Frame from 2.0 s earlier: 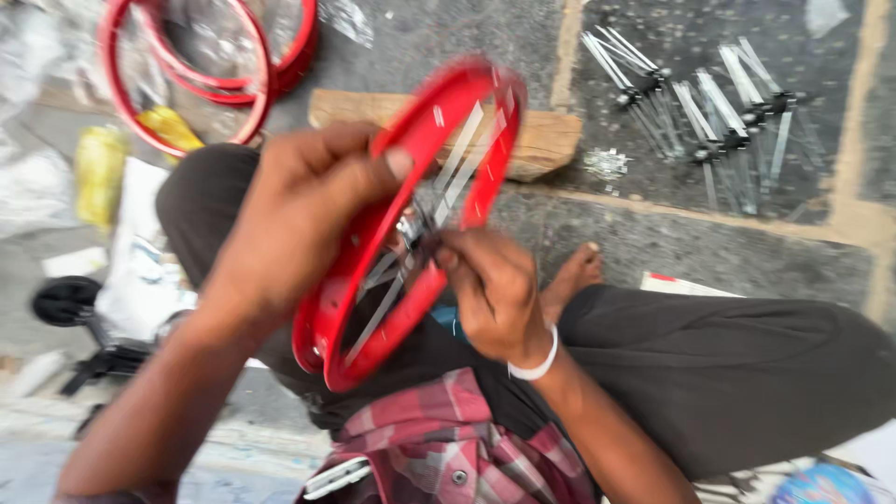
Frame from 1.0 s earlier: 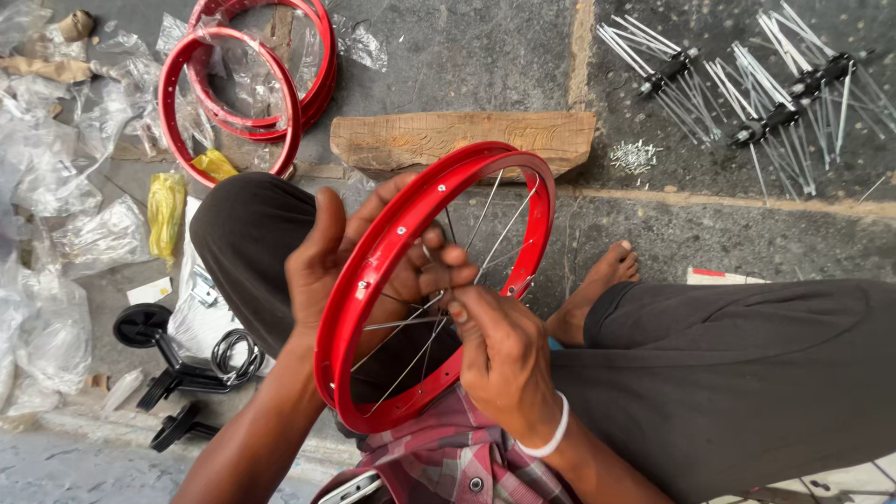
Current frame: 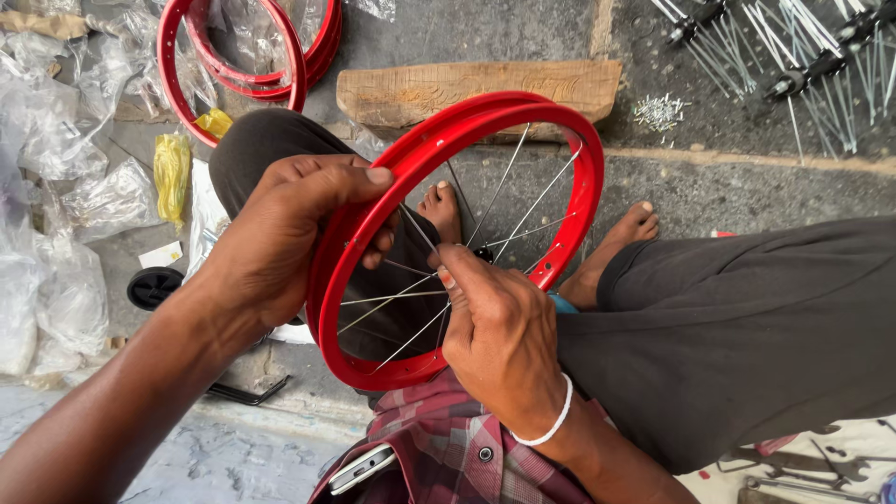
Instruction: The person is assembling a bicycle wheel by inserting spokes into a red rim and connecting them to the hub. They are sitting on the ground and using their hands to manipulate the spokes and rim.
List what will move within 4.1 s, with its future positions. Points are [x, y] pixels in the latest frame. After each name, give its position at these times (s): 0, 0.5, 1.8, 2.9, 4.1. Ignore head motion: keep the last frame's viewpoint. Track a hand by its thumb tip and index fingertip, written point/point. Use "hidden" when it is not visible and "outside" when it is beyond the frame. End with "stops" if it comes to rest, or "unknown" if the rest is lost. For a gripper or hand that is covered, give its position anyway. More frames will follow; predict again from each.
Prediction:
red bicycle wheel rim with hub and spokes: [455, 241] [459, 242] [433, 274] [428, 277] [429, 284]
left hand: [377, 173]/[390, 197] [387, 179]/[396, 198] [410, 217]/[440, 188] [414, 205]/[447, 183] [428, 228]/[474, 146]
right hand: [457, 277]/[445, 254] [458, 275]/[448, 255] [467, 280]/[458, 269] [467, 277]/[459, 261] [465, 272]/[463, 252]

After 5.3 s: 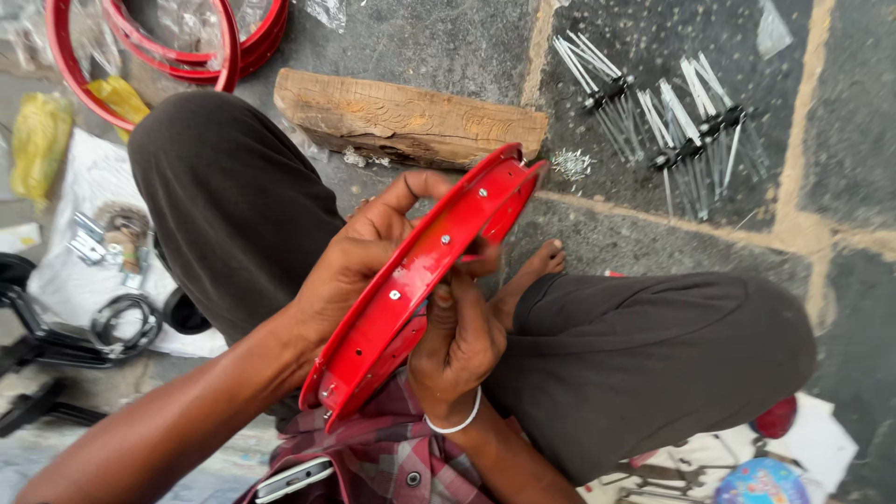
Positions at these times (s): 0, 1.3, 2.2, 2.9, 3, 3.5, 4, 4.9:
red bicycle wheel rim with hub and spokes: [423, 286] [474, 181] [509, 47] [464, 79] [461, 84] [462, 97] [463, 100] [487, 84]
left hand: [431, 246]/[445, 206] [473, 281]/[461, 195] [523, 140]/[506, 81] [518, 145]/[512, 96] [516, 147]/[511, 98] [523, 143]/[522, 110] [519, 147]/[516, 107] [494, 64]/[500, 23]
right hand: [448, 285]/[444, 258] [504, 152]/[496, 142] [617, 198]/[620, 200] [511, 90]/[502, 40] [514, 96]/[502, 42] [509, 114]/[512, 98] [508, 114]/[518, 97] [552, 41]/[546, 50]

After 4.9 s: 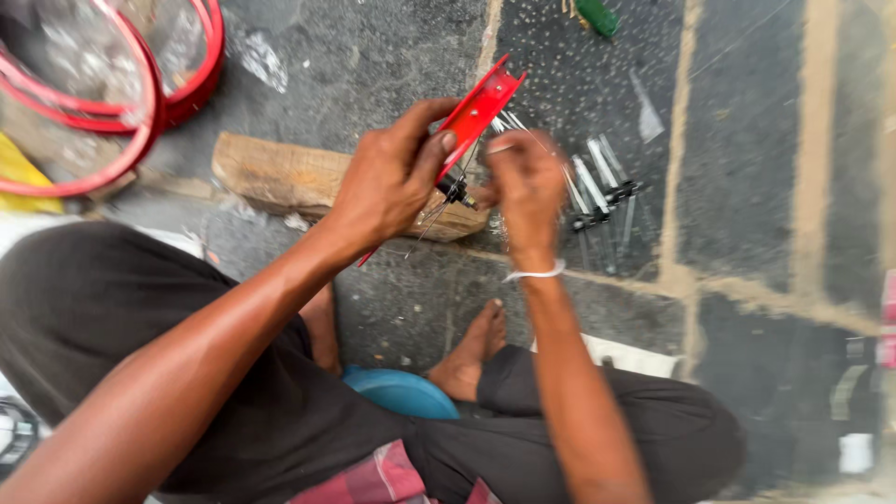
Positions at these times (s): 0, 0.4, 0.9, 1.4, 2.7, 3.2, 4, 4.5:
red bicycle wheel rim with hub and spokes: [445, 157] [463, 151] [456, 158] [456, 158] [456, 153] [443, 157] [447, 156] [446, 146]
left hand: [453, 141]/[455, 107] [425, 130]/[424, 97] [422, 131]/[419, 98] [416, 131]/[416, 99] [463, 117]/[449, 150] [462, 111]/[459, 153] [463, 143]/[459, 147] [485, 181]/[463, 132]
right hand: [503, 127]/[495, 132] [426, 152]/[415, 139] [423, 145]/[407, 136] [418, 150]/[407, 140] [390, 238]/[399, 218] [392, 228]/[402, 224] [460, 185]/[448, 174] [448, 191]/[452, 181]

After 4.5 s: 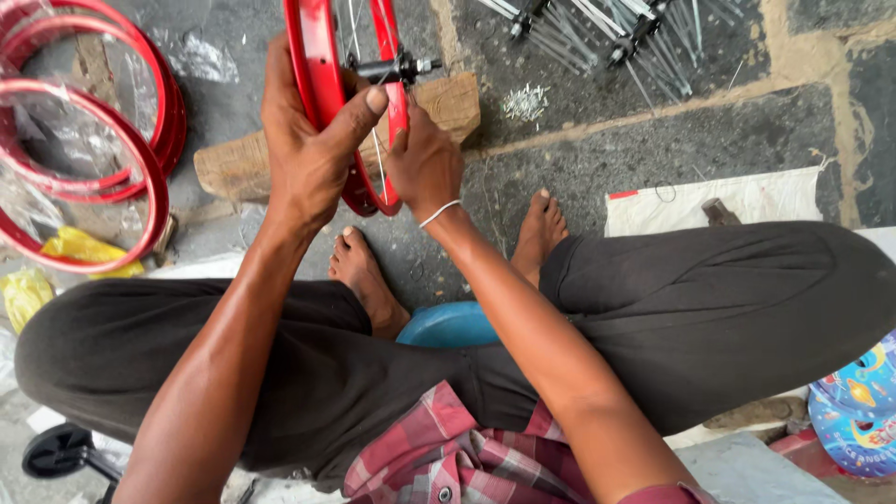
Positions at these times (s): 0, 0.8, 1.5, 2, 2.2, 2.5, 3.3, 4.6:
red bicycle wheel rim with hub and spokes: [350, 77] [342, 77] [335, 76] [334, 98] [330, 100] [330, 95] [337, 91] [284, 68]
left hand: [380, 97]/[330, 51] [366, 89]/[317, 35] [366, 110]/[347, 60] [368, 115]/[332, 52] [364, 109]/[327, 55] [364, 110]/[322, 30] [367, 103]/[309, 20] [360, 113]/[318, 53]
right hand: [401, 124]/[404, 110] [396, 107]/[402, 112] [359, 88]/[362, 83] [360, 90]/[365, 86] [368, 95]/[365, 85] [365, 85]/[370, 78] [400, 67]/[402, 62] [284, 40]/[260, 4]

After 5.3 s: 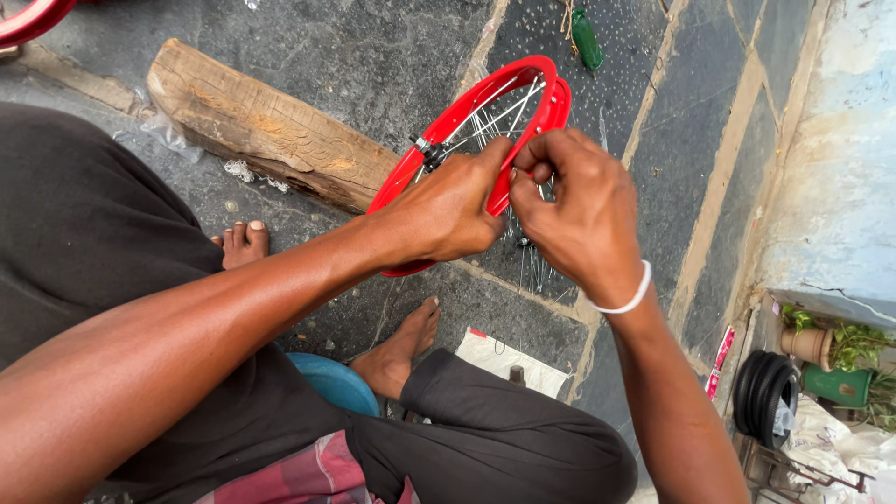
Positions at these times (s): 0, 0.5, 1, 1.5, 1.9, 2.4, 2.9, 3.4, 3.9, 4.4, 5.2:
red bicycle wheel rim with hub and spokes: [469, 164] [464, 165] [472, 162] [471, 159] [467, 159] [475, 157] [447, 142] [459, 126] stops
left hand: [486, 213]/[499, 165] [488, 210]/[500, 171] [485, 211]/[503, 167] [479, 207]/[495, 168] [482, 204]/[499, 161] [512, 178]/[506, 122] [477, 89]/[481, 89] [456, 103]/[480, 75] [462, 108]/[467, 89] [464, 92]/[458, 100] [450, 93]/[462, 81]
right hand: [521, 174]/[533, 163] [516, 173]/[522, 165] [519, 171]/[526, 166] [518, 166]/[525, 163] [516, 170]/[523, 168] [535, 147]/[539, 152] [433, 143]/[428, 127] [419, 131]/[421, 123] [415, 130]/[425, 122] [416, 127]/[426, 113] [423, 122]/[431, 110]

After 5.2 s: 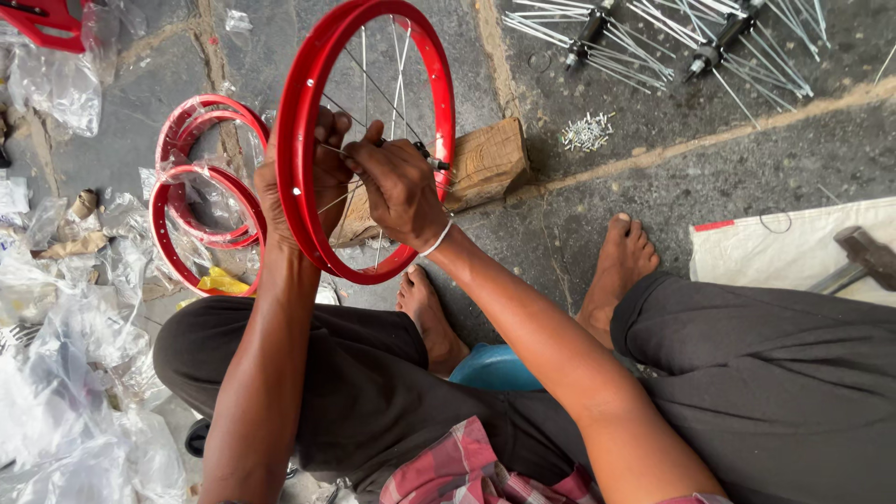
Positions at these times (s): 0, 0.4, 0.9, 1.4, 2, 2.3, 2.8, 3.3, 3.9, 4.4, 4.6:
red bicycle wheel rim with hub and spokes: [365, 140] [365, 125] [322, 158] [318, 165] [391, 156] [397, 156] [392, 163] [393, 157] [335, 171] [367, 182] [367, 181]
left hand: [304, 147]/[315, 124] [381, 204]/[339, 150] [357, 179]/[320, 126] [350, 151]/[314, 114] [360, 159]/[328, 124] [377, 183]/[339, 128] [389, 198]/[354, 142] [387, 203]/[352, 150] [368, 169]/[344, 132] [370, 131]/[370, 147] [369, 128]/[373, 146]
right hand: [357, 161]/[349, 149] [367, 105]/[365, 113] [577, 37]/[571, 38] [590, 198]/[590, 194] [450, 225]/[440, 231] [450, 223]/[439, 226] [446, 220]/[439, 224] [446, 211]/[441, 218] [456, 226]/[462, 226] [405, 260]/[412, 245] [405, 260]/[417, 246]

